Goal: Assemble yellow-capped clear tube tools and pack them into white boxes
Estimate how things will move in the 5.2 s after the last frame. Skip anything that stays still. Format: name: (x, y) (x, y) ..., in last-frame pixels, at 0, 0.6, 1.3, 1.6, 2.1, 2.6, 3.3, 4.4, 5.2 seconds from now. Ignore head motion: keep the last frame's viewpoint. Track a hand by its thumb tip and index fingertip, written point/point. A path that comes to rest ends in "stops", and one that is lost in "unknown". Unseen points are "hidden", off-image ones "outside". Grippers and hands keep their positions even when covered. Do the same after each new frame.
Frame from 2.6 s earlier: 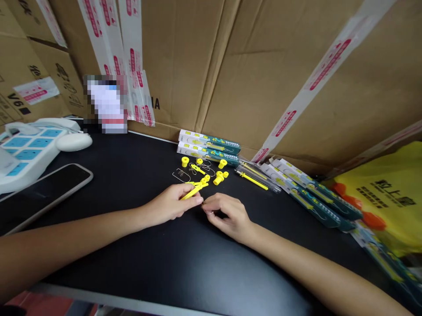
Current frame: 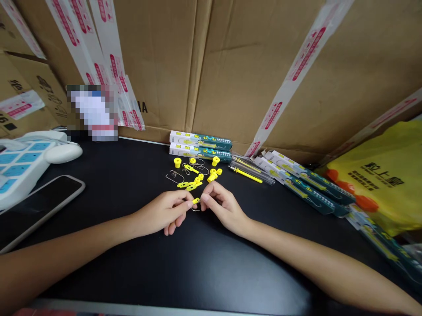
yellow rod with spring and collar: (191, 203) (191, 205) (183, 210) (187, 204) (189, 205) (192, 205) (189, 206) (193, 210) (170, 240)
metal hook: (197, 207) (196, 210) (197, 207) (195, 205) (196, 208) (196, 209) (194, 209) (198, 216) (198, 216)
left hand: (194, 202)/(192, 211) (193, 205)/(191, 216) (196, 211)/(189, 221) (188, 207)/(184, 215) (188, 209)/(187, 213) (189, 206)/(189, 215) (191, 207)/(187, 222) (200, 214)/(189, 224) (198, 216)/(190, 223)
right hand: (201, 196)/(205, 202) (197, 200)/(203, 207) (196, 201)/(205, 208) (195, 203)/(203, 208) (196, 208)/(204, 213) (196, 207)/(207, 211) (195, 209)/(202, 212) (198, 205)/(208, 214) (197, 206)/(206, 216)

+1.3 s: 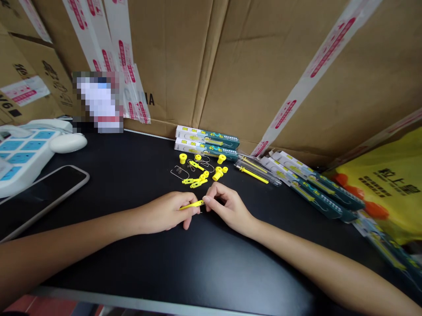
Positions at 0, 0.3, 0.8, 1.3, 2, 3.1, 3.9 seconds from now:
yellow rod with spring and collar: (189, 206) (192, 201) (194, 202) (197, 202) (195, 203) (199, 207) (174, 236)
metal hook: (203, 205) (201, 202) (201, 205) (202, 206) (200, 206) (203, 213) (203, 213)
left hand: (201, 209)/(194, 218) (194, 203)/(188, 211) (193, 205)/(191, 210) (195, 203)/(194, 212) (197, 204)/(192, 219) (206, 212)/(194, 221) (204, 213)/(195, 220)

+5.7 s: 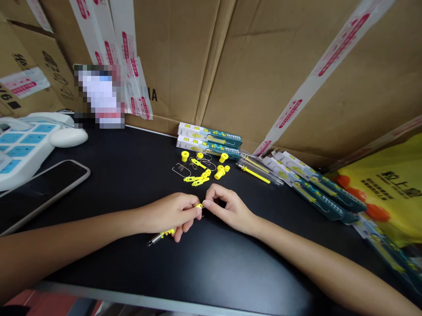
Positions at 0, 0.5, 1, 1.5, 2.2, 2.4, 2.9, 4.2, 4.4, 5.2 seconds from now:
yellow rod with spring and collar: (171, 232) (173, 232) (195, 209) (199, 194) (204, 191) (205, 193) (205, 196) stops
left hand: (202, 212)/(198, 221) (205, 212)/(200, 221) (203, 211)/(195, 221) (198, 195)/(195, 201) (203, 192)/(199, 199) (202, 194)/(198, 201) (199, 199)/(196, 204) (196, 198)/(194, 203) (198, 200)/(195, 203) (200, 202)/(201, 204)
right hand: (203, 203)/(210, 208) (201, 204)/(212, 208) (198, 205)/(209, 211) (207, 196)/(212, 201) stops

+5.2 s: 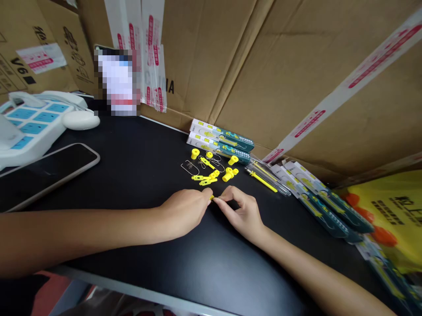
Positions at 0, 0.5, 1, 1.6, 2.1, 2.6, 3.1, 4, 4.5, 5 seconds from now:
yellow rod with spring and collar: (212, 197) (214, 196) (220, 202) (207, 202) (200, 195) (214, 167) (207, 168) (205, 189) (198, 187) (193, 178)
metal hook: hidden (216, 194) (219, 195) hidden hidden hidden (213, 194) (194, 219) (188, 217) (185, 211)
left hand: (207, 201)/(207, 203) (212, 197)/(220, 186) (218, 202)/(226, 188) (220, 195)/(220, 176) (222, 174)/(223, 177) (213, 159)/(210, 161) (212, 159)/(217, 156) (220, 180)/(220, 176) (214, 181)/(211, 174) (205, 163)/(208, 167)
right hand: (216, 199)/(223, 206) (219, 203)/(223, 211) (218, 209)/(225, 216) (218, 204)/(217, 200) (221, 194)/(219, 191) (223, 190)/(229, 189) (211, 204)/(220, 201) (233, 184)/(228, 183) (247, 168)/(244, 167) (225, 184)/(219, 178)

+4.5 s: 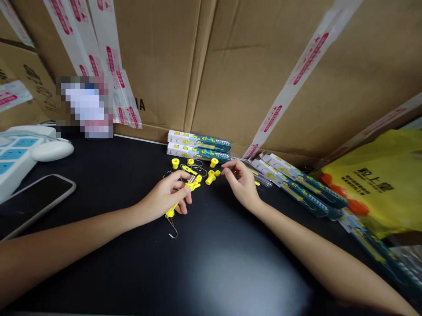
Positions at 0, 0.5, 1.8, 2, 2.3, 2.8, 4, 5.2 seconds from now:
yellow rod with spring and collar: (180, 197) (173, 189) (172, 218) (172, 221) (171, 224) (170, 226) (164, 229) (172, 219)
metal hook: (173, 229) (170, 223) (171, 241) (171, 245) (169, 242) (168, 243) (166, 238) (165, 247)
flat yellow slotted link: (194, 186) (194, 186) (207, 190) (205, 193) (205, 194) (204, 196) (201, 198) (205, 195)
left hand: (194, 188)/(191, 181) (182, 172)/(187, 176) (199, 193)/(189, 196) (199, 195)/(189, 198) (198, 196)/(187, 200) (197, 197)/(186, 201) (196, 196)/(188, 199) (197, 191)/(192, 204)
right hand: (225, 169)/(222, 168) (207, 189)/(201, 184) (205, 194)/(210, 196) (203, 198)/(209, 200) (202, 200)/(209, 202) (202, 200)/(209, 203) (198, 204)/(203, 200) (201, 201)/(208, 201)

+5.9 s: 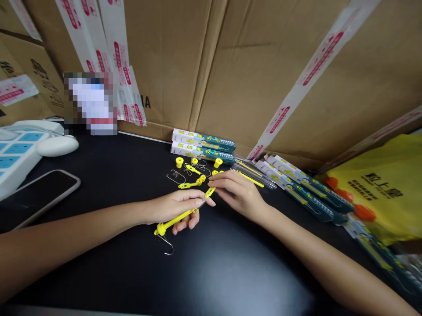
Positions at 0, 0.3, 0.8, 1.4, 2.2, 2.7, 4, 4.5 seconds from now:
yellow rod with spring and collar: (178, 219) (178, 217) (178, 219) (178, 219) (178, 220) (176, 214) (223, 191) (227, 188)
metal hook: (168, 246) (169, 246) (168, 246) (168, 246) (167, 246) (173, 240) (197, 214) hidden
flat yellow slotted link: (210, 192) (206, 184) (209, 186) (209, 187) (209, 191) (190, 203) (279, 159) (282, 152)
clear plastic tube: (254, 170) (254, 170) (254, 170) (250, 166) (234, 163) (219, 176) hidden hidden
left hand: (206, 200)/(213, 207) (205, 197)/(211, 202) (206, 199)/(210, 205) (206, 200)/(210, 206) (208, 202)/(209, 209) (197, 196)/(200, 190) (207, 194)/(210, 191) (211, 208)/(210, 219)
right hand: (215, 191)/(207, 188) (240, 168)/(237, 167) (258, 178)/(256, 174) (257, 179)/(257, 177) (233, 163)/(230, 157) (224, 178)/(222, 171) (242, 182)/(233, 173) (244, 177)/(235, 168)

